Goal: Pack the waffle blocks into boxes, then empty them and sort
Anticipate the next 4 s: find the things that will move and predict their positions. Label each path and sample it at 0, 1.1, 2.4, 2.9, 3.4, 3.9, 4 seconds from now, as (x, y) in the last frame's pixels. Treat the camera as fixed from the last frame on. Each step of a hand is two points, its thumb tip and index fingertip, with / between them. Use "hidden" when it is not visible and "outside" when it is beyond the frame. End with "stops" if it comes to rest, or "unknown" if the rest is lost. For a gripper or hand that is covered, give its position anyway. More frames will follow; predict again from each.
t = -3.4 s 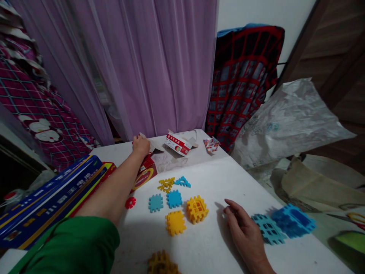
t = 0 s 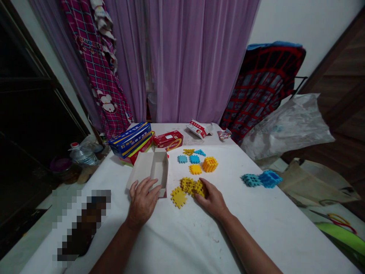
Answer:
stack of yellow waffle blocks: (198, 189) (182, 163) (159, 164) (161, 165) (158, 166) (161, 166) (161, 166)
right hand: (197, 194)/(198, 178) (178, 171)/(178, 157) (164, 162)/(160, 161) (170, 160)/(163, 158) (160, 163)/(158, 164) (192, 187)/(189, 174) (190, 193)/(188, 176)

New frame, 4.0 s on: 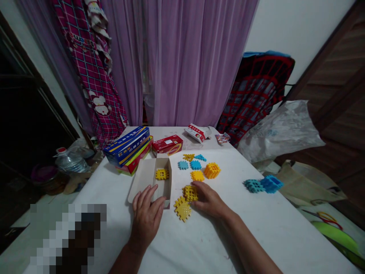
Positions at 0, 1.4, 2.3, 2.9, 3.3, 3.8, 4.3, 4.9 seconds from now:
stack of yellow waffle blocks: (190, 193) (162, 176) (160, 185) stops
solid yellow waffle block: (182, 209) (182, 209) (179, 207) (179, 207) (174, 182) (160, 190) (160, 194) (160, 194)
yellow waffle block with holes: hidden hidden (187, 191) (187, 191) (187, 191) (187, 190) (187, 190) (174, 175)
left hand: (160, 204)/(163, 199) (159, 201)/(156, 187) (159, 202)/(156, 188) (159, 202)/(156, 188) (160, 201)/(154, 187) (160, 201)/(150, 187) (160, 202)/(162, 198) (160, 202)/(162, 199)
right hand: (194, 203)/(191, 184) (163, 184)/(163, 168) (181, 217)/(181, 200) (180, 215)/(179, 200) (173, 190)/(174, 178) (162, 191)/(161, 181) (191, 190)/(190, 185) (174, 180)/(174, 171)

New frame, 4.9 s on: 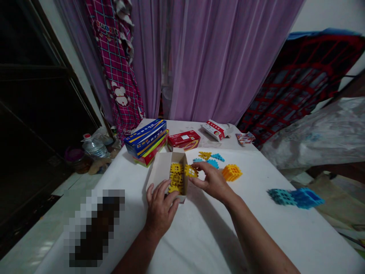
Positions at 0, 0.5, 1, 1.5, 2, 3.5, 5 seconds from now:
yellow waffle block with holes: (191, 172) (176, 178) (176, 178) (176, 178) (176, 178) hidden hidden
stack of orange-yellow waffle blocks: (233, 170) (233, 170) (233, 170) (232, 168) (230, 164) (179, 166) hidden
solid orange-yellow waffle blocks: (214, 176) (214, 176) (214, 176) hidden hidden (215, 176) (177, 169)
left hand: (176, 197)/(178, 194) (175, 197)/(178, 194) (220, 190)/(222, 176) (235, 178)/(230, 161) (231, 172)/(227, 156) (216, 180)/(215, 170) (179, 179)/(179, 165)
right hand: (192, 177)/(191, 168) (199, 166)/(196, 166) (247, 191)/(241, 193) (249, 188)/(241, 190) (248, 189)/(241, 190) (245, 191)/(239, 191) (245, 192)/(240, 192)

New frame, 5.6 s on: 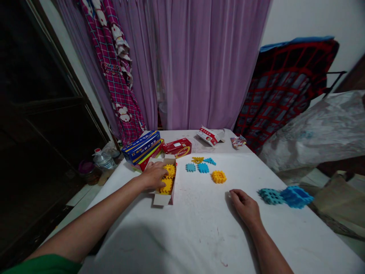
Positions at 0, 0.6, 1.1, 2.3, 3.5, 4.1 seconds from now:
stack of orange-yellow waffle blocks: (218, 177) (218, 177) (220, 176) (166, 182) (166, 188) (166, 188)
left hand: (164, 186)/(167, 177) (185, 176)/(186, 168) (222, 184)/(222, 171) (164, 191)/(168, 175) (166, 192)/(166, 188) (164, 188)/(163, 189)

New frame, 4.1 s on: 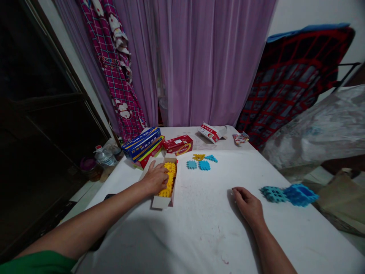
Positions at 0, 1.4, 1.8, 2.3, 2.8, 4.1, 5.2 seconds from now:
yellow triangular waffle blocks: (198, 157) (202, 155) (194, 149) (170, 170) (168, 178) (169, 175) (167, 178)
left hand: (165, 186)/(164, 186) (198, 161)/(198, 157) (191, 154)/(189, 152) (169, 175)/(163, 171) (171, 189)/(160, 182) (167, 187)/(170, 172) (145, 170)/(142, 166)
right hand: (234, 190)/(232, 191) (229, 181)/(225, 185) (229, 182)/(226, 184) (228, 185)/(226, 185) stops

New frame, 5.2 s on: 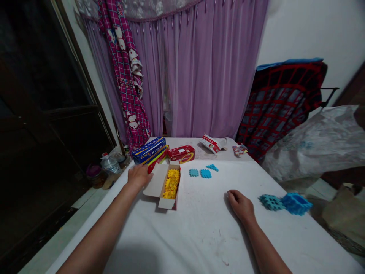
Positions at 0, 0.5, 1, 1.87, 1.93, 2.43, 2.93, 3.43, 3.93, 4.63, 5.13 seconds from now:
red cardboard box with white interior: (168, 186) (169, 182) (177, 194) stops
left hand: (153, 173)/(149, 170) (179, 198)/(179, 194) (155, 200)/(161, 201) (158, 190)/(155, 184) (159, 191)/(156, 184) (158, 189)/(155, 182) (160, 174)/(160, 175) (157, 167)/(157, 168) (154, 185)/(155, 184) (156, 187)/(158, 185) (157, 188)/(159, 186)
right hand: (229, 193)/(227, 194) (229, 197)/(227, 198) (206, 186)/(203, 187) (194, 192)/(193, 189) (194, 192)/(194, 188) (195, 188)/(197, 185) (194, 174)/(192, 177) (193, 171)/(193, 171) (194, 188)/(193, 184) (193, 195)/(192, 190) (194, 197)/(191, 192)

